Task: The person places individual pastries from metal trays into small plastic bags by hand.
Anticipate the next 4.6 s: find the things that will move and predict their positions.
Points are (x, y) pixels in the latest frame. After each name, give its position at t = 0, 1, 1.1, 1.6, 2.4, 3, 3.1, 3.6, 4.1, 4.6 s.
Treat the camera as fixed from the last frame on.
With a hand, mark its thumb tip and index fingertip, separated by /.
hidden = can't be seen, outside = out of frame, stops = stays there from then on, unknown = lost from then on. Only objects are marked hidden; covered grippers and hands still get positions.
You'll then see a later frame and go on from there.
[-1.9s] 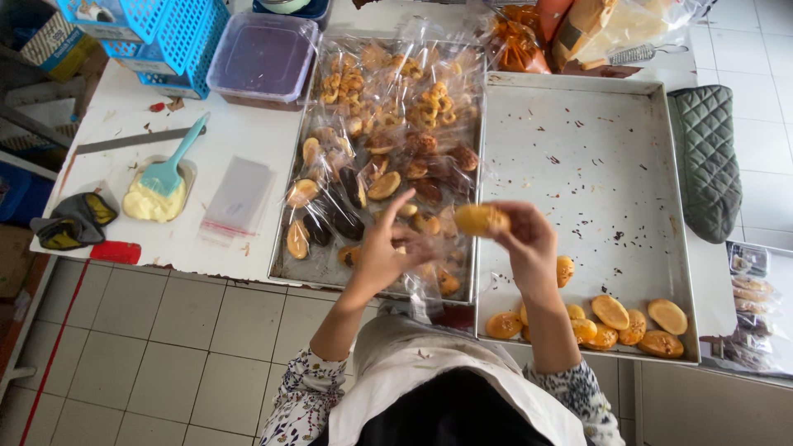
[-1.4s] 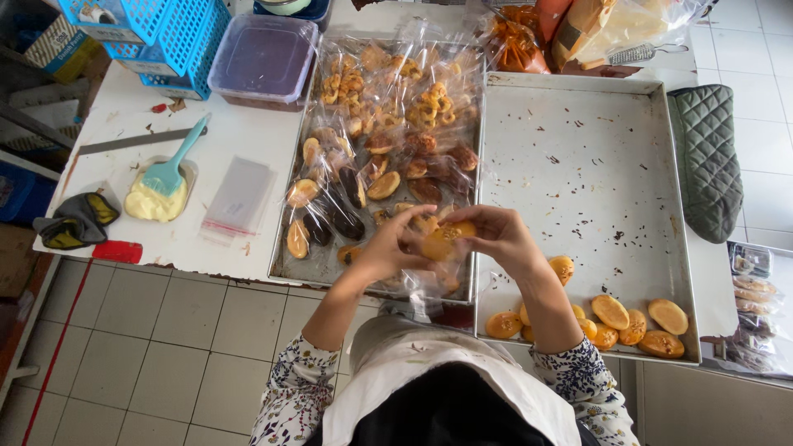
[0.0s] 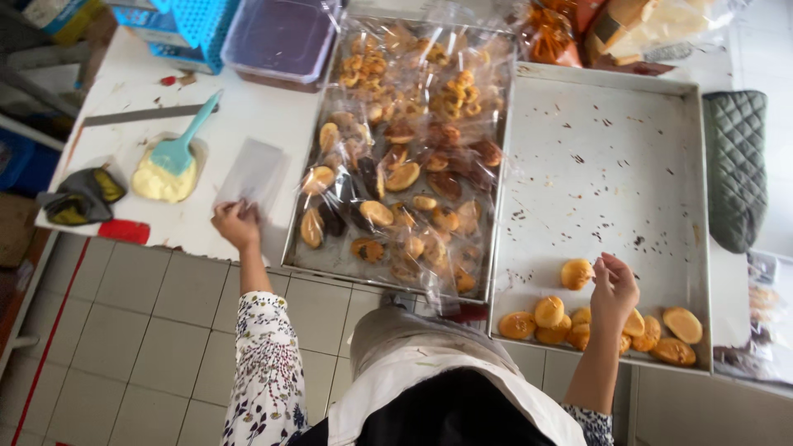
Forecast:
golden oval pastry: (575, 274) (447, 272) (459, 258) (509, 221) (504, 231) (471, 246) (465, 246) (434, 258) (376, 202) (393, 199)
small clear plastic bag: (250, 177) (426, 247) (433, 237) (435, 254) (446, 258) (452, 263) (449, 263) (433, 255) (388, 210) (394, 199)
left hand: (248, 200)/(242, 195) (426, 216)/(435, 222) (431, 227)/(437, 223) (433, 237)/(434, 231) (452, 254)/(451, 247) (450, 256)/(461, 254) (450, 261)/(458, 256) (438, 249)/(440, 239) (390, 208)/(391, 204) (249, 192)/(244, 186)
right hand: (599, 262)/(602, 256) (455, 297)/(445, 253) (459, 285)/(452, 242) (509, 241)/(510, 204) (521, 236)/(515, 213) (486, 254)/(483, 226) (485, 252)/(474, 231) (456, 253)/(456, 242) (486, 247)/(482, 237) (541, 295)/(550, 282)

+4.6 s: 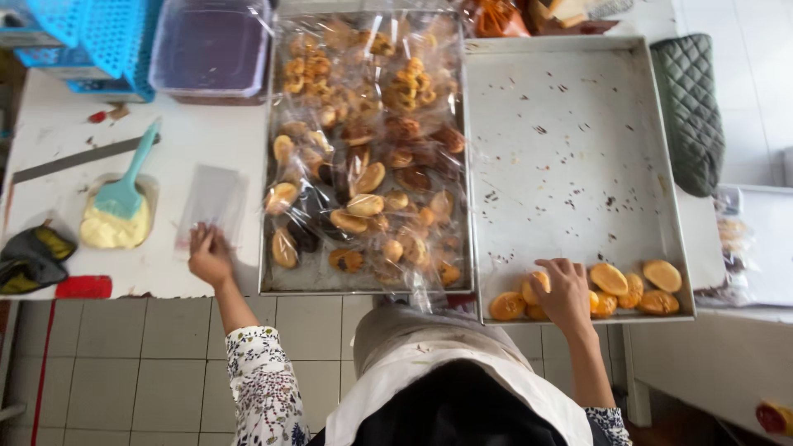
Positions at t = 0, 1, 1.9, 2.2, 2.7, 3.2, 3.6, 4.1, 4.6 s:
golden oval pastry: (535, 287) (447, 265) (480, 246) (465, 256) (418, 267) (394, 201) (390, 181) stops
golden oval pastry with topping: (507, 306) (507, 306) (507, 306) (507, 306) (507, 306) (507, 306) (507, 306) (510, 306) (428, 284)
small clear plastic bag: (212, 206) (429, 246) (436, 278) (448, 275) (419, 262) (393, 209) (390, 182) stops
small clear plastic bag: hidden hidden hidden hidden hidden (211, 212) (227, 210) (229, 226) (419, 248)
left hand: (218, 227)/(211, 221) (436, 227)/(430, 232) (446, 254)/(446, 256) (449, 256)/(455, 255) (413, 239)/(422, 236) (237, 243)/(230, 235) (213, 234)/(207, 227) (203, 207)/(184, 213) (436, 242)/(422, 214)
right hand: (532, 278)/(538, 263) (457, 277)/(452, 255) (490, 229)/(478, 224) (469, 238)/(469, 235) (422, 236)/(424, 242) (398, 235)/(391, 229) (527, 248)/(525, 237) (511, 314)/(510, 289) (431, 303)/(422, 266)

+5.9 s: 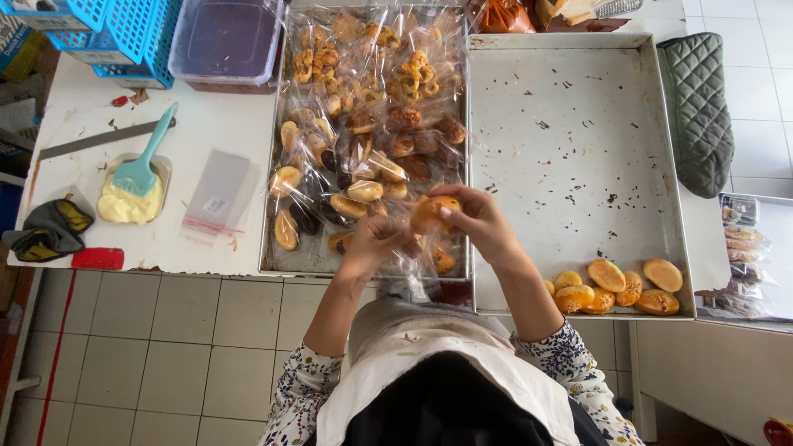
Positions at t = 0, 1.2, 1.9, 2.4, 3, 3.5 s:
golden oval pastry with topping: (434, 213) (399, 262) (418, 163) stops
golden oval pastry: (546, 289) (546, 289) (546, 289) (536, 259) (530, 257) (469, 205)
small clear plastic bag: (415, 251) (399, 252) (418, 166) stops
small clear plastic bag: hidden hidden (220, 188) (240, 201) (389, 213) (391, 206)
left hand: (410, 232)/(414, 237) (386, 233)/(400, 232) (224, 219)/(212, 207) (233, 194)/(240, 207) (377, 208)/(379, 192) (367, 211)/(374, 208)
right hand: (442, 209)/(431, 195) (404, 242)/(399, 236) (412, 270)/(404, 271) (538, 243)/(545, 233) (528, 272)/(537, 252) (470, 220)/(475, 198)

